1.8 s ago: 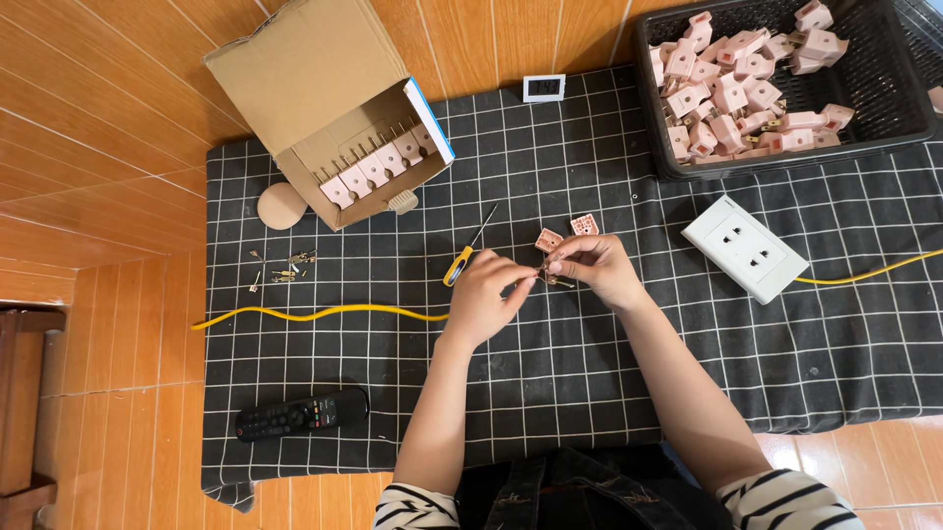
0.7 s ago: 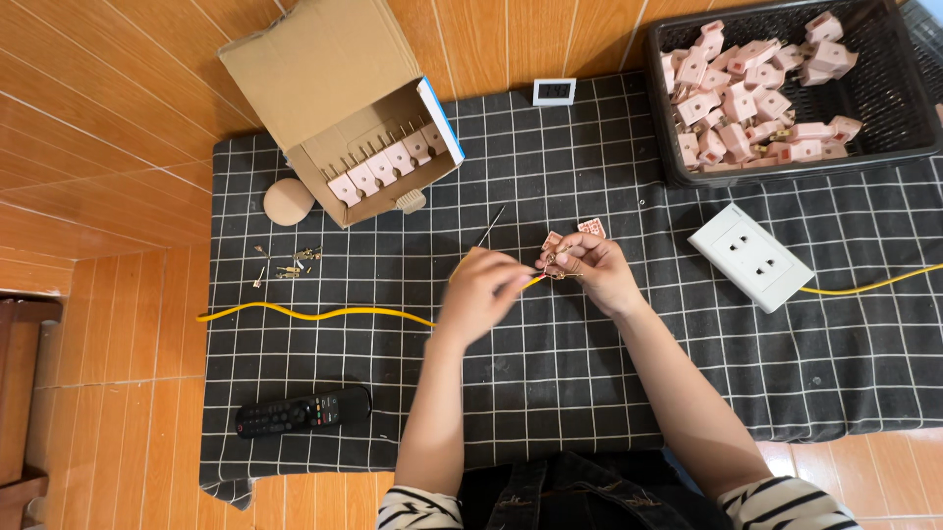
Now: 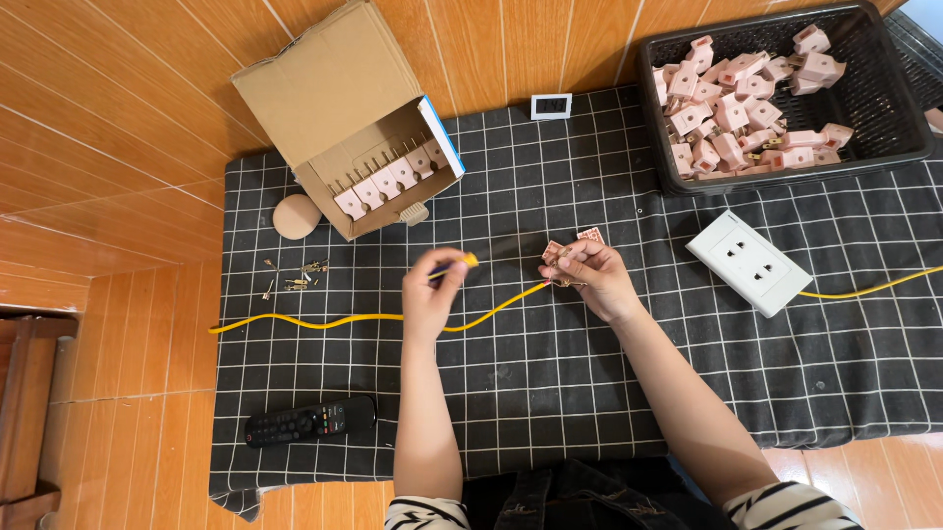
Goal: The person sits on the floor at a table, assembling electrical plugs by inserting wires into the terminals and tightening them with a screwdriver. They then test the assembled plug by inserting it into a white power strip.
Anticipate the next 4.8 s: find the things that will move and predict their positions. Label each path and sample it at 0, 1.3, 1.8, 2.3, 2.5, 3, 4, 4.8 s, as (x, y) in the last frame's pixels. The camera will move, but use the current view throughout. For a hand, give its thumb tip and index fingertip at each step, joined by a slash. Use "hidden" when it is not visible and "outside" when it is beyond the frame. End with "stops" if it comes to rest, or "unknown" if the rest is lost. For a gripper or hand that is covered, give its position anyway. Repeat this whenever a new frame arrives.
yellow-handled screwdriver: (474, 261) (489, 283) (489, 281) (495, 285) (495, 284) (493, 263) (509, 264) (509, 264)
yellow cable: (385, 317) (382, 321) (381, 320) (385, 320) (385, 321) (385, 306) (400, 320) (394, 353)
pink plug base half: (589, 236) (589, 236) (589, 236) (589, 236) (589, 236) hidden hidden (546, 297)
left hand: (465, 261)/(466, 256) (478, 277)/(484, 268) (488, 284)/(489, 267) (483, 276)/(486, 258) (486, 280)/(495, 263) (501, 269)/(495, 263) (542, 288)/(553, 266) (535, 291)/(548, 279)
right hand: (559, 258)/(562, 256) (548, 278)/(553, 272) (552, 277)/(556, 269) (554, 275)/(556, 267) (551, 277)/(553, 269) (567, 255)/(570, 246) (589, 234)/(573, 227) (529, 300)/(521, 305)

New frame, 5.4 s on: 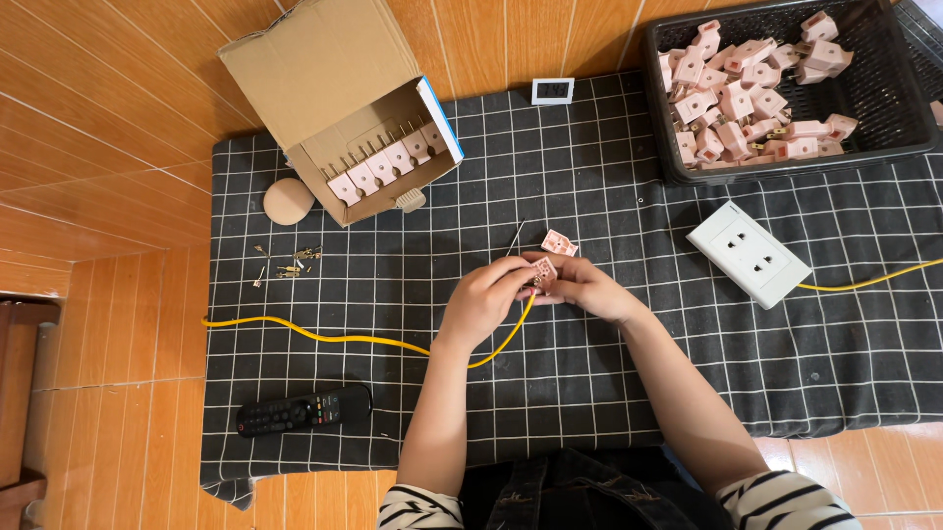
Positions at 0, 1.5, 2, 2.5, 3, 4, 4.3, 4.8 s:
pink plug base half: (544, 272) (542, 277) (544, 279) (541, 281) (540, 287) (562, 250) (571, 247) (560, 254)
left hand: (523, 279)/(535, 271) (529, 278)/(539, 278) (529, 278)/(538, 278) (526, 280)/(536, 274) (527, 286)/(534, 273) (556, 287)/(550, 314) (560, 282)/(570, 309) (534, 275)/(529, 254)
right hand: (539, 284)/(519, 257) (525, 292)/(519, 298) (526, 295)/(518, 287) (529, 290)/(522, 292) (529, 295)/(526, 299) (569, 237)/(552, 237) (580, 237)/(562, 234) (564, 240)/(547, 244)

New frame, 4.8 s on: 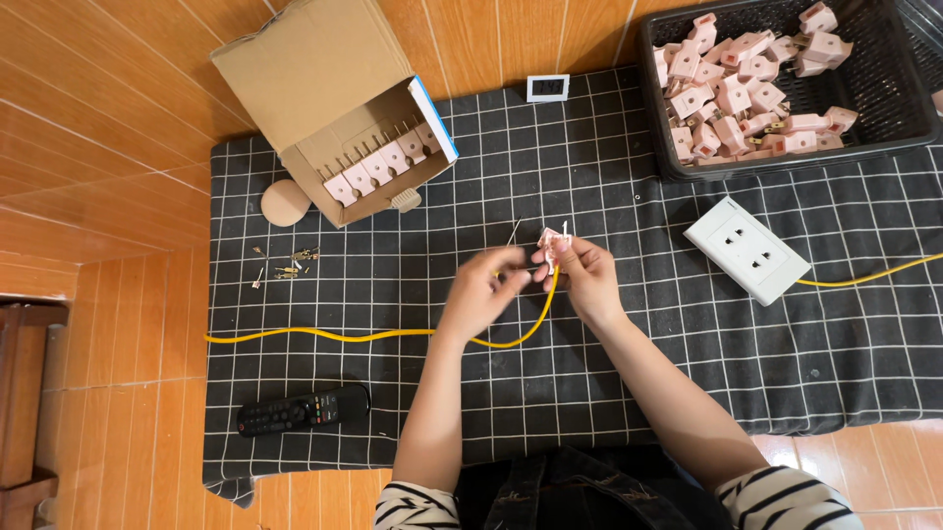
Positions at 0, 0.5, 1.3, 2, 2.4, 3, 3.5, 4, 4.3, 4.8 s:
yellow cable: (392, 333) (390, 349) (388, 352) (384, 357) (384, 362) (386, 335) stops
pink plug base half: (556, 252) (527, 283) (526, 293) (523, 299) (527, 298) (553, 257) stops
left hand: (528, 273)/(524, 252) (512, 278)/(521, 266) (512, 281)/(516, 280) (508, 284)/(517, 283) (516, 279)/(526, 273) (555, 275)/(542, 291) (545, 274)/(547, 297) (550, 271)/(552, 263) (545, 269)/(545, 266) (545, 264)/(548, 266)
right hand: (560, 238)/(543, 242) (523, 268)/(509, 277) (524, 276)/(508, 284) (516, 293)/(507, 303) (517, 294)/(513, 294) (543, 239)/(541, 246) (552, 243)/(549, 243) (557, 242)/(557, 234) (548, 251)/(551, 246) (551, 251)/(555, 243)

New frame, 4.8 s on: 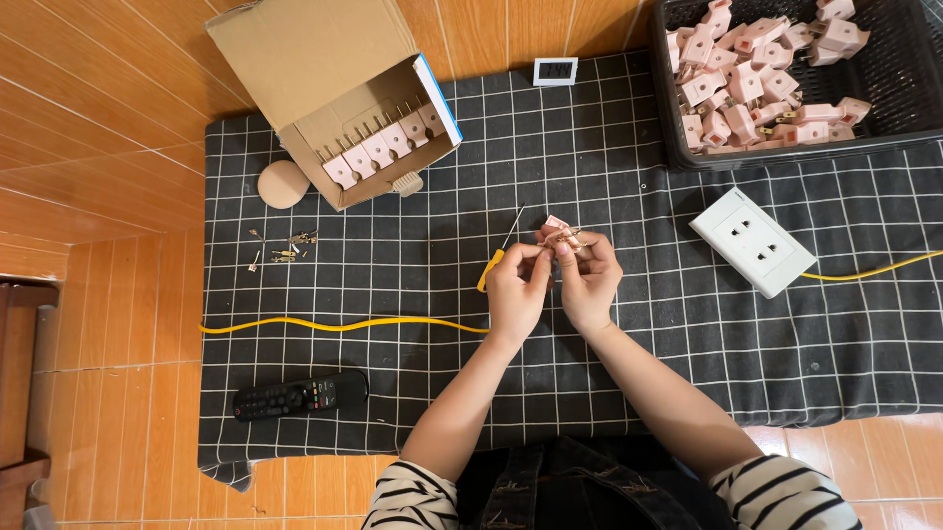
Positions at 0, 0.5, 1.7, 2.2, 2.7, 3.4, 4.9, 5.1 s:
pink plug base half: (560, 243) (557, 243) (558, 248) (546, 257) (532, 273) (548, 251) (570, 264) (568, 255)
pink plug cover half: (554, 224) (554, 224) (554, 224) (554, 224) (554, 224) (554, 224) (538, 279) (538, 265)
left hand: (549, 252)/(553, 255) (545, 260)/(546, 261) (554, 256)/(543, 262) (529, 253)/(527, 241) (533, 254)/(536, 248) (548, 271)/(543, 239) (521, 282)/(531, 276) (522, 263)/(532, 217)
right hand: (556, 239)/(560, 231) (557, 238)/(559, 234) (568, 227)/(554, 223) (537, 248)/(533, 243) (520, 272)/(518, 259) (546, 238)/(542, 239) (565, 249)/(561, 245) (561, 241)/(557, 238)

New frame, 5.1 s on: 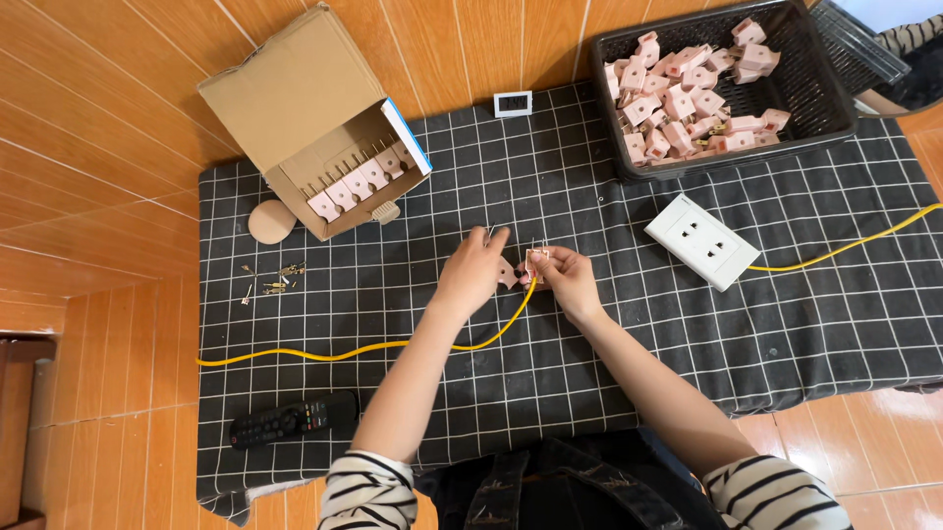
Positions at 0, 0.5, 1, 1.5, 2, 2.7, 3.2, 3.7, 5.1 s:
pink plug base half: (536, 264) (532, 269) (530, 272) (526, 270) (532, 266) (547, 260) (577, 289) (569, 290) (517, 259)
pink plug cover half: (505, 272) (491, 258) (527, 269) (524, 267) (532, 264) (547, 258) (579, 287) (571, 289) (516, 257)
left hand: (497, 275)/(503, 232) (502, 278)/(490, 252) (524, 291)/(534, 266) (525, 288)/(530, 264) (527, 287)/(538, 264) (548, 253)/(551, 247) (605, 204)/(603, 193) (611, 204)/(603, 204) (499, 254)/(498, 243)
right hand: (529, 251)/(525, 249) (523, 260)/(522, 256) (523, 272)/(521, 254) (525, 281)/(515, 250) (524, 277)/(525, 247) (539, 268)/(550, 240) (572, 290)/(569, 280) (563, 293)/(561, 282) (509, 268)/(513, 248)

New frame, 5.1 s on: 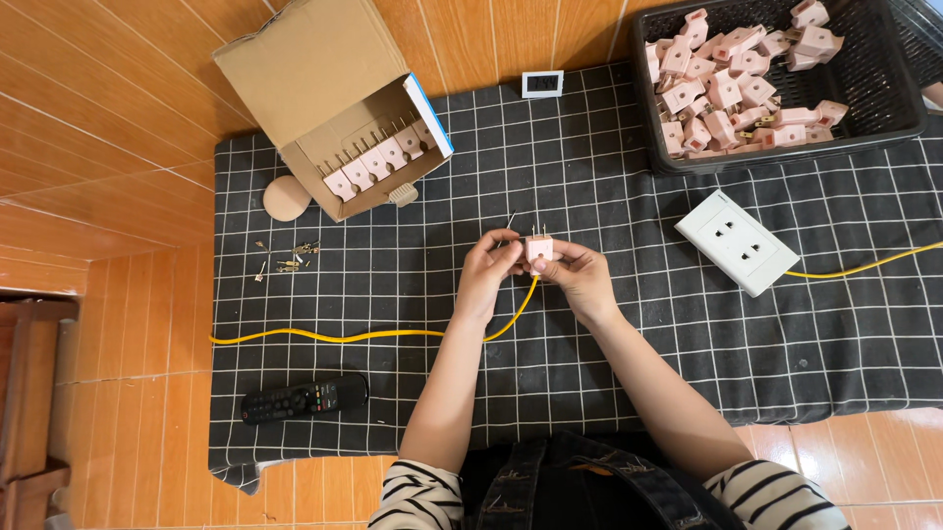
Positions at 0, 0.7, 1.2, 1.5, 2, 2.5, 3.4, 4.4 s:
yellow-handled screwdriver: (507, 228) (507, 228) (507, 228) (507, 228) (507, 228) (507, 228) (507, 228) (494, 285)
yellow cable: (392, 333) (388, 367) (394, 368) (397, 363) (397, 333) stops
pink plug base half: (538, 252) (537, 322) (563, 331) (567, 311) (554, 251) (537, 248) stops
pink plug cover half: (538, 250) (537, 321) (563, 329) (567, 310) (554, 249) (537, 247) stops
left hand: (519, 245)/(518, 233) (501, 282)/(488, 256) (576, 263)/(575, 250) (563, 254)/(556, 259) (517, 245)/(517, 244) (538, 256)/(537, 251) (530, 255)/(523, 235) (494, 300)/(493, 286)
right hand: (529, 261)/(534, 240) (533, 331)/(527, 325) (553, 340)/(555, 334) (557, 319)/(557, 313) (542, 259)/(546, 252) (529, 262)/(535, 247) stops

